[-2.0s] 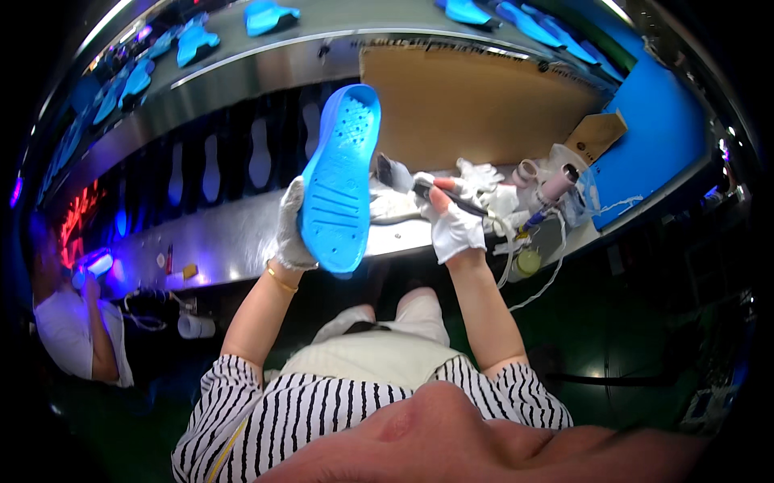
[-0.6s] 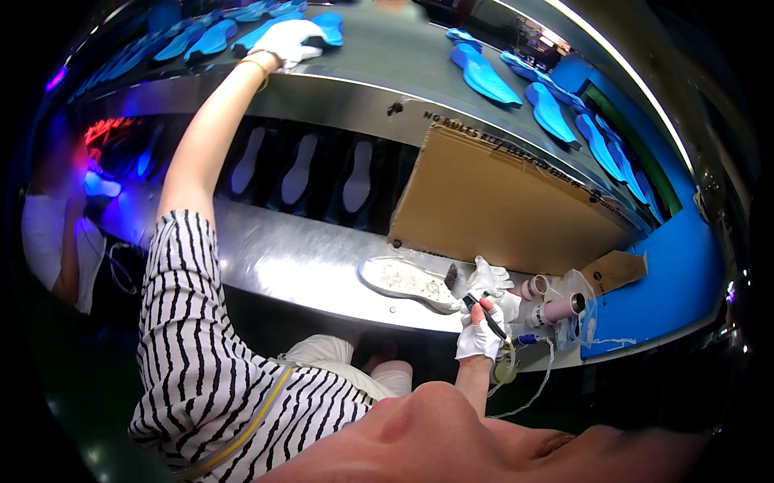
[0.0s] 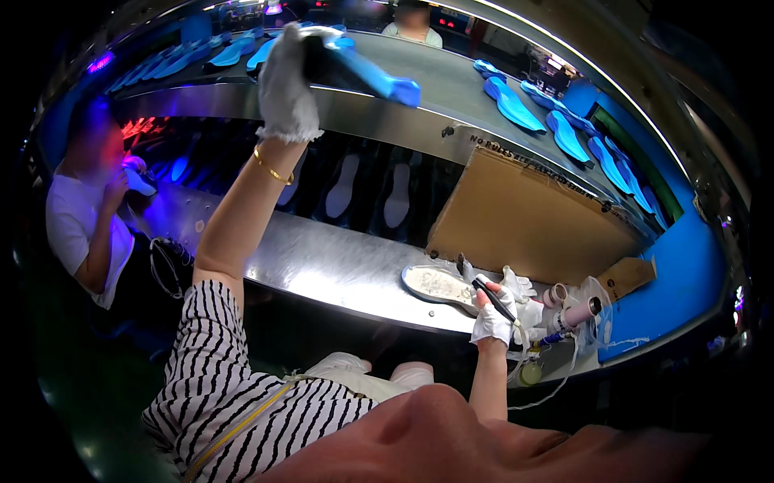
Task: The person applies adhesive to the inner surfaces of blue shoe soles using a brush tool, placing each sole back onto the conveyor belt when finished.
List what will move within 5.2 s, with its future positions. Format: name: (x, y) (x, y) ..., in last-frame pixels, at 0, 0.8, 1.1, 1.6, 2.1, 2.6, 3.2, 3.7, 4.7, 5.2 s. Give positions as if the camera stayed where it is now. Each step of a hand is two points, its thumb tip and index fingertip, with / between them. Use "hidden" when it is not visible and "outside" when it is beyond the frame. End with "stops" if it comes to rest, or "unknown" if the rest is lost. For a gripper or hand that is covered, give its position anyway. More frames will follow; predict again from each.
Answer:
black-handled glue brush with hose: (486, 291) (442, 296) (432, 284) (426, 311) (422, 344) (428, 308) (424, 304) (439, 302) (445, 288) (460, 283)
blue shoe sole: (357, 68) (384, 313) (407, 318) (394, 317) (401, 323) (388, 253) (385, 221) (437, 237) (418, 257) (376, 248)
left hand: (296, 41)/(314, 38) (360, 253)/(410, 268) (381, 263)/(418, 268) (373, 259)/(407, 274) (380, 291)/(407, 310) (348, 236)/(408, 238) (331, 215)/(416, 204) (404, 221)/(442, 224) (440, 227)/(438, 239) (371, 205)/(403, 228)
right hand: (478, 292)/(488, 283) (436, 298)/(448, 289) (423, 281)/(436, 276) (415, 311)/(424, 302) (413, 345)/(420, 339) (414, 316)/(420, 307) (422, 309)/(428, 300) (430, 309)/(436, 302) (436, 298)/(438, 293) (453, 284)/(464, 276)

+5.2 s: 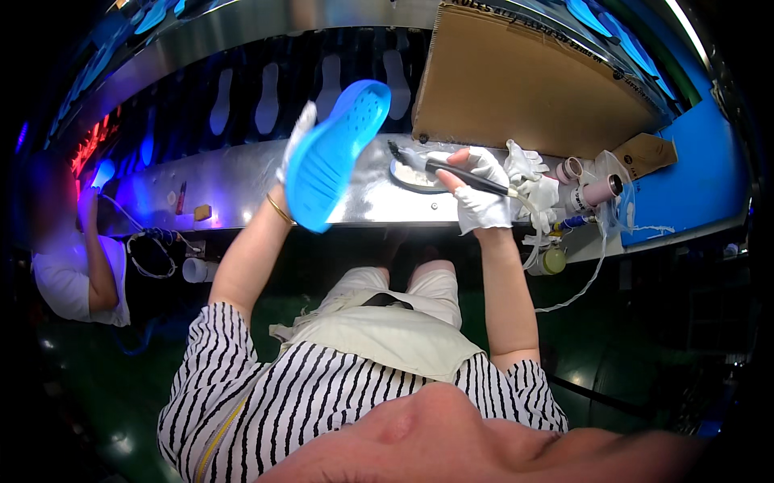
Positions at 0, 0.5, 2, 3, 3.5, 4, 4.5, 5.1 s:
black-handled glue brush with hose: (447, 170) (426, 196) (421, 205) (424, 202) (428, 202) (469, 200) (429, 202) (437, 170)
blue shoe sole: (335, 153) (395, 211) (389, 121) (434, 135) (438, 176) (430, 180) (403, 163) (411, 183)
left hand: (314, 108)/(363, 120) (359, 161)/(401, 163) (326, 132)/(388, 119) (376, 103)/(409, 118) (416, 129)/(425, 151) (396, 128)/(416, 152) (355, 148)/(400, 148) (366, 173)/(398, 174)
right hand: (439, 174)/(450, 161) (416, 199)/(424, 187) (411, 213)/(414, 206) (419, 211)/(421, 205) (425, 217)/(423, 209) (458, 213)/(458, 204) (409, 214)/(414, 205) (430, 166)/(437, 158)

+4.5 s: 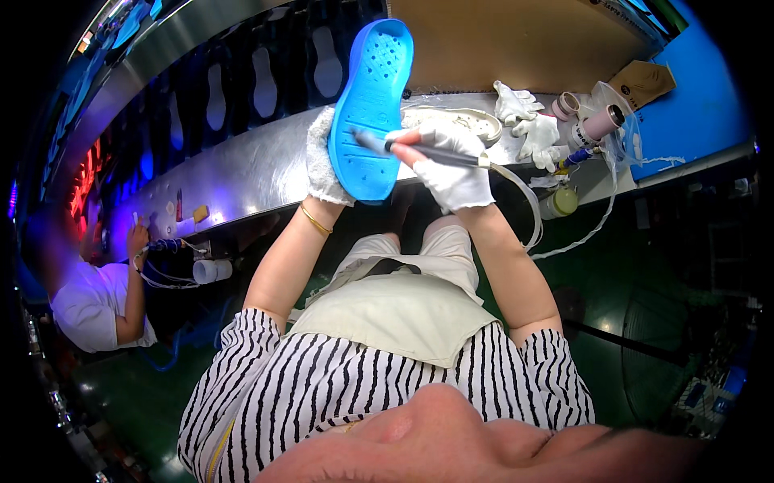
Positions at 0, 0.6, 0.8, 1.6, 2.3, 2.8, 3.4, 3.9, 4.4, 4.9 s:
black-handled glue brush with hose: (409, 149) (413, 116) (446, 105) (506, 122) (477, 136) (483, 129) (502, 134) (493, 131) (493, 140) (497, 132)
blue shoe sole: (370, 111) (382, 130) (387, 126) outside stops
left hand: (327, 112)/(375, 104) (344, 134)/(379, 130) (343, 131)/(401, 124) outside outside outside outside outside outside outside
right hand: (390, 164)/(394, 154) (406, 113)/(411, 103) (431, 100)/(437, 92) (501, 124)/(510, 111) (474, 134)/(479, 129) (481, 130)/(486, 121) (500, 128)/(504, 122) (491, 127)/(494, 120) (490, 137)/(494, 131) (495, 131)/(498, 123)

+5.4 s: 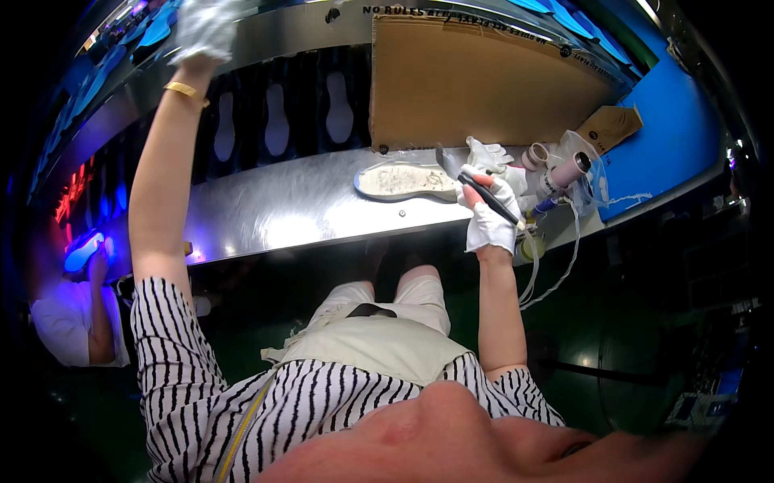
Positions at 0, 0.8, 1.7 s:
black-handled glue brush with hose: (474, 186) (434, 206) (380, 204)
blue shoe sole: (268, 90) (319, 249) (359, 233)
left hand: outside (274, 194)/(341, 191) (307, 187)/(351, 178)
right hand: (467, 188)/(475, 176) (429, 207)/(440, 195) (368, 206)/(377, 191)

